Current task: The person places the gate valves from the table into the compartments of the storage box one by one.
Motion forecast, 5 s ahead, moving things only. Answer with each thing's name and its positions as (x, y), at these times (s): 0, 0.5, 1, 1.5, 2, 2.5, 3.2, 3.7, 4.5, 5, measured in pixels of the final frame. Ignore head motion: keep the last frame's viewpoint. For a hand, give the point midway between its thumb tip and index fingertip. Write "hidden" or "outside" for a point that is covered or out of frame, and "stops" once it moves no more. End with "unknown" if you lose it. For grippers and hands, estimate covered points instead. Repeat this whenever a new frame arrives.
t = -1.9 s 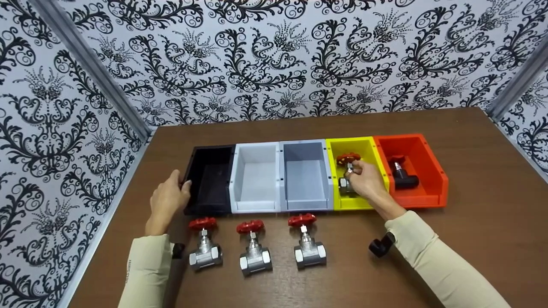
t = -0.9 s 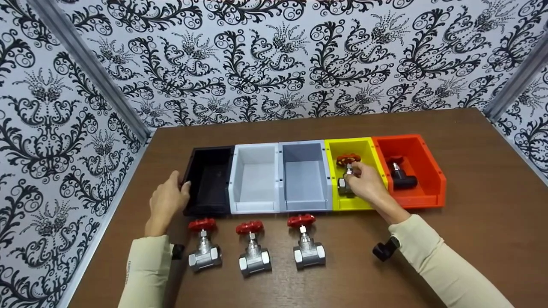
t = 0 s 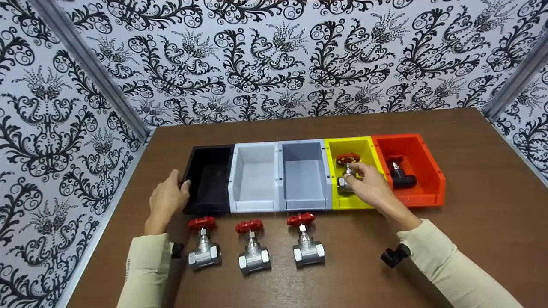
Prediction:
right hand: (348, 172) (344, 177) (336, 189) (332, 200) (329, 210) (327, 214) (321, 224) (315, 229) (306, 236) (303, 243)

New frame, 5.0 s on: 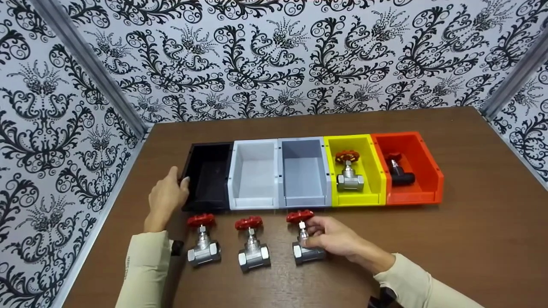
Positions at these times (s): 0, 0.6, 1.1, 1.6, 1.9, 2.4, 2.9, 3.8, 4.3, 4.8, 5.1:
silver gate valve with red handwheel: (304, 237) (305, 237) (304, 238) (304, 236) (304, 236) (307, 232) (309, 220) (310, 201) (309, 194) (309, 187) (309, 182)
right hand: (303, 240) (304, 240) (301, 239) (301, 237) (302, 239) (306, 235) (309, 222) (309, 201) (309, 194) (308, 188) (308, 182)

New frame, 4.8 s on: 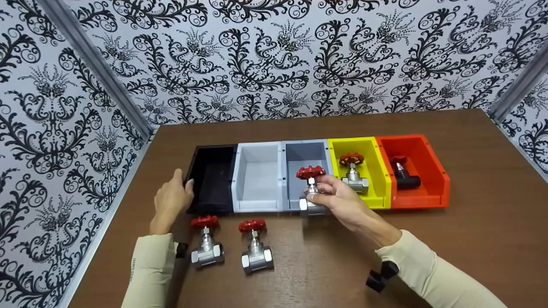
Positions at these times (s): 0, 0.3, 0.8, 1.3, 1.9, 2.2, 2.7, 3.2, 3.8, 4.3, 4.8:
silver gate valve with red handwheel: (313, 190) (313, 185) (313, 177) (310, 175) (305, 175) stops
right hand: (312, 190) (311, 185) (312, 178) (309, 177) (304, 176) stops

